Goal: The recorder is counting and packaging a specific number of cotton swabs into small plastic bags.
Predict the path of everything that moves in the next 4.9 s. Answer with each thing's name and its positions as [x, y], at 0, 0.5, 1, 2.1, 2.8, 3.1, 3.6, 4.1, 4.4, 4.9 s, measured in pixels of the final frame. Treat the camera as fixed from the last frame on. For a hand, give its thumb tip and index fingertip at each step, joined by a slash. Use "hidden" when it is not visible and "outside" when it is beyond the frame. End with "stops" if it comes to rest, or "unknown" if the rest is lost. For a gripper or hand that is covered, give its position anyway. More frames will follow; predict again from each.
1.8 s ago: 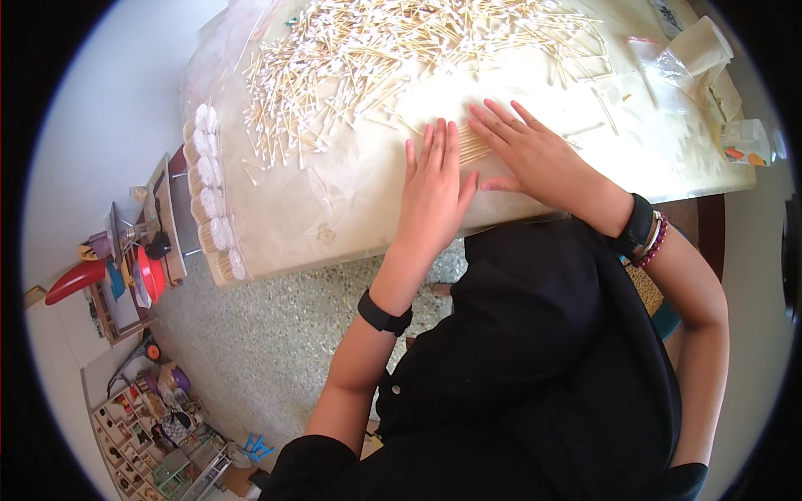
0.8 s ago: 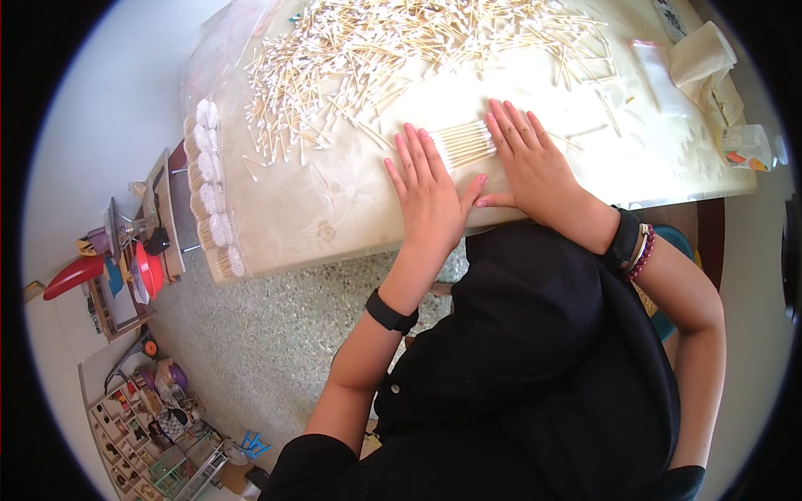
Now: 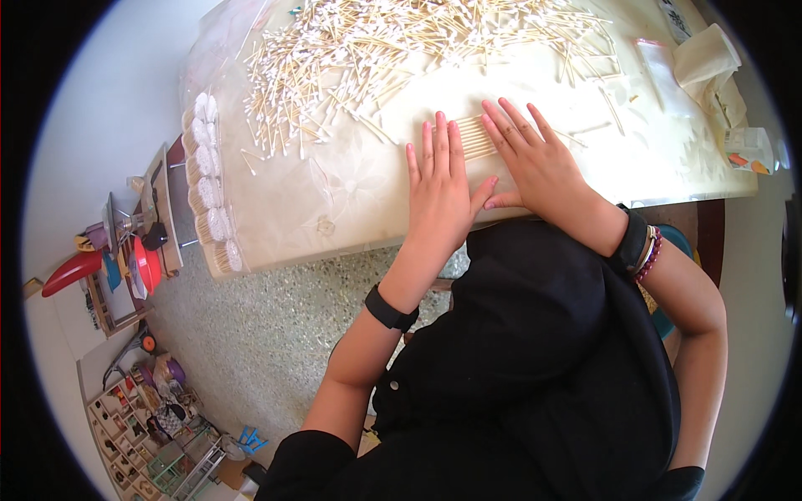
small bunch of cotton swabs: [470, 138] [463, 141] [466, 142] [469, 143] [470, 151] [470, 153] stops
left hand: [493, 178]/[451, 124] [492, 193]/[463, 142] [493, 196]/[466, 144] [492, 198]/[464, 147] [481, 185]/[447, 135] [476, 175]/[431, 127] [482, 186]/[426, 135] [473, 186]/[418, 131] [466, 177]/[461, 139] [462, 173]/[463, 153]
right hand: [484, 201]/[488, 117] [492, 212]/[485, 134] [495, 211]/[488, 140] [487, 177]/[480, 116] [494, 170]/[489, 122] [501, 171]/[498, 115] [487, 206]/[501, 122] [500, 180]/[502, 112] [495, 172]/[475, 144] [494, 169]/[476, 147]

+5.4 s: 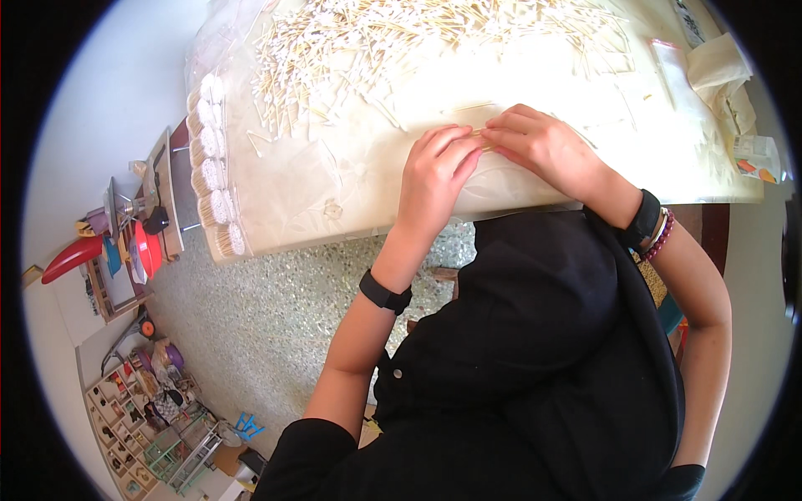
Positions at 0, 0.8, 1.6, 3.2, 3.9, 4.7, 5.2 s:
small bunch of cotton swabs: [484, 140] [485, 140] [488, 141] [488, 147] [492, 182] [504, 156] [509, 137]
left hand: [474, 153]/[476, 138] [480, 159]/[484, 145] [479, 152]/[481, 137] [477, 154]/[483, 144] [486, 165]/[457, 181] [482, 148]/[481, 156] [485, 125]/[496, 150]
right hand: [503, 149]/[491, 135] [508, 151]/[496, 135] [507, 147]/[496, 132] [493, 152]/[501, 142] [479, 154]/[507, 189] [495, 128]/[521, 177] [505, 103]/[525, 161]

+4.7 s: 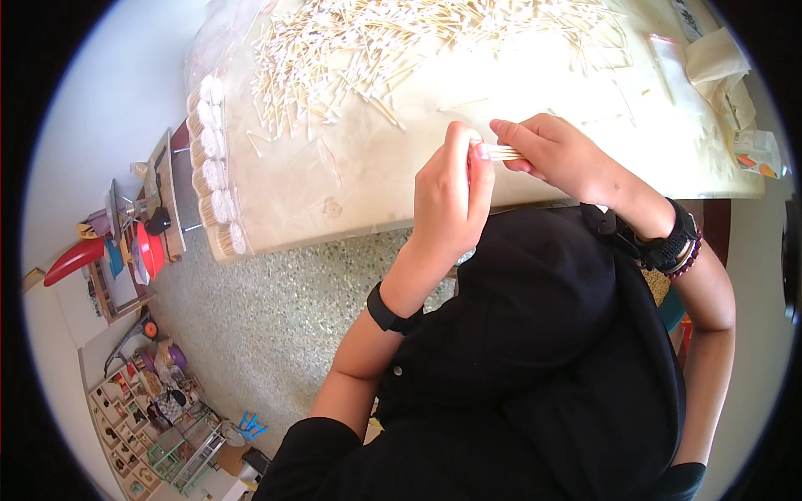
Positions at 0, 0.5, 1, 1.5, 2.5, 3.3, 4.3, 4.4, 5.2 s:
small bunch of cotton swabs: [501, 153] [506, 134] [505, 139] [507, 143] [504, 143] [493, 173] [501, 172] [501, 172] [504, 161]
left hand: [479, 144]/[478, 152] [482, 122]/[493, 146] [484, 133]/[479, 158] [488, 147]/[483, 136] [498, 145]/[491, 138] [487, 139]/[485, 177] [489, 141]/[500, 170] [494, 143]/[502, 169] [491, 164]/[496, 149]
right hand: [492, 124]/[519, 173] [502, 100]/[522, 157] [499, 109]/[521, 161] [495, 117]/[521, 168] [498, 117]/[523, 160] [483, 141]/[508, 171] [490, 143]/[513, 190] [490, 138]/[522, 193] [498, 134]/[526, 183]

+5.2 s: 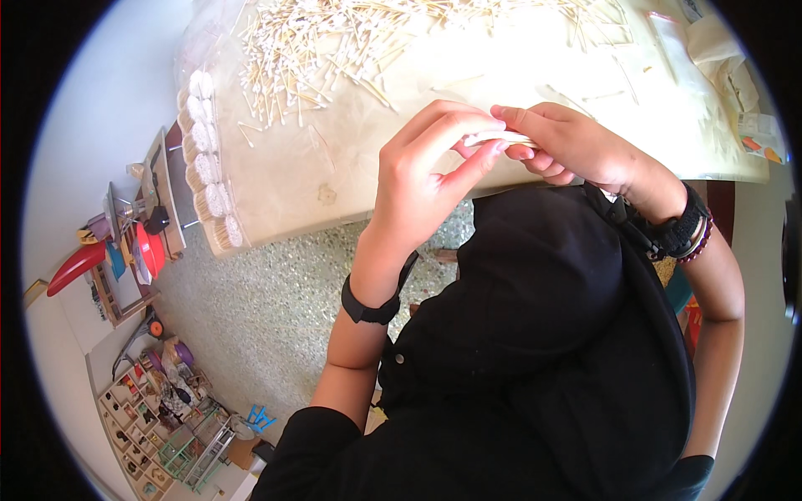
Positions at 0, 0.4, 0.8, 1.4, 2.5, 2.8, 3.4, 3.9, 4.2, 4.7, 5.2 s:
small bunch of cotton swabs: [501, 138] [508, 139] [509, 141] [512, 147] [506, 132] [509, 132] [508, 145] [501, 135] [502, 141] [512, 167] [501, 146]
left hand: [487, 142]/[493, 125] [487, 137]/[491, 125] [489, 140]/[496, 129] [490, 151]/[502, 127] [490, 120]/[482, 121] [491, 137]/[489, 122] [486, 118]/[474, 136] [501, 134]/[477, 137] [508, 147]/[475, 145] [506, 152]/[472, 160] [466, 116]/[473, 163]
right hand: [493, 110]/[526, 161] [501, 116]/[528, 161] [498, 117]/[531, 160] [497, 125]/[539, 164] [489, 101]/[523, 154] [496, 104]/[527, 156] [491, 119]/[526, 167] [493, 107]/[526, 158] [491, 114]/[533, 164] [492, 143]/[541, 182] [493, 116]/[521, 149]

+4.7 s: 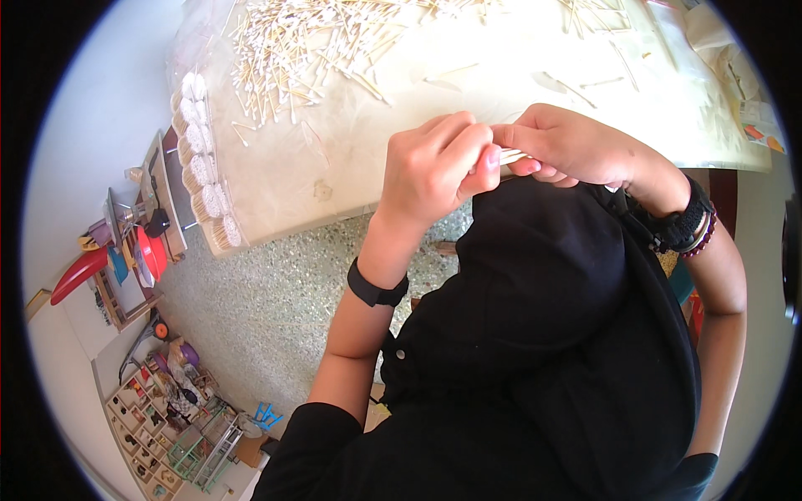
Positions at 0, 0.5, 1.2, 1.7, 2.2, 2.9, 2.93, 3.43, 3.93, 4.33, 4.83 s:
small bunch of cotton swabs: [509, 157] [497, 134] [504, 131] [495, 126] [511, 119] [520, 133] [520, 133] [520, 133] [520, 133] [506, 141] [488, 146]
small clear plastic bag: [296, 154] [296, 154] [296, 154] [342, 126] [443, 110] [451, 131] [459, 130] [471, 132] [464, 132] [459, 134] [457, 139]
left hand: [502, 141]/[467, 150] [459, 105]/[469, 154] [366, 112]/[356, 117] [387, 146]/[369, 116] [480, 133]/[459, 92] [492, 144]/[492, 138] [493, 144]/[492, 138] [484, 148]/[483, 144] [489, 145]/[488, 140] [491, 159]/[492, 143] [489, 162]/[487, 144]
right hand: [487, 132]/[540, 171] [488, 104]/[518, 138] [490, 107]/[529, 153] [483, 103]/[520, 138] [518, 106]/[524, 108] [523, 75]/[502, 61] [589, 30]/[520, 22] [695, 108]/[372, 89] outside [537, 145]/[517, 125] [518, 148]/[504, 131]

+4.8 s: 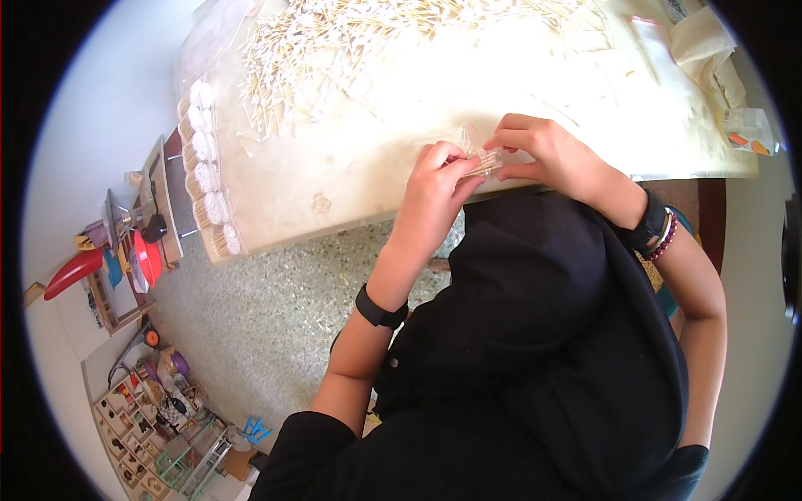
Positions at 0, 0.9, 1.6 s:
small bunch of cotton swabs: [480, 164] [467, 173] [463, 179]
right hand: [507, 166]/[495, 150] [492, 166]/[495, 159] [486, 163]/[494, 153]

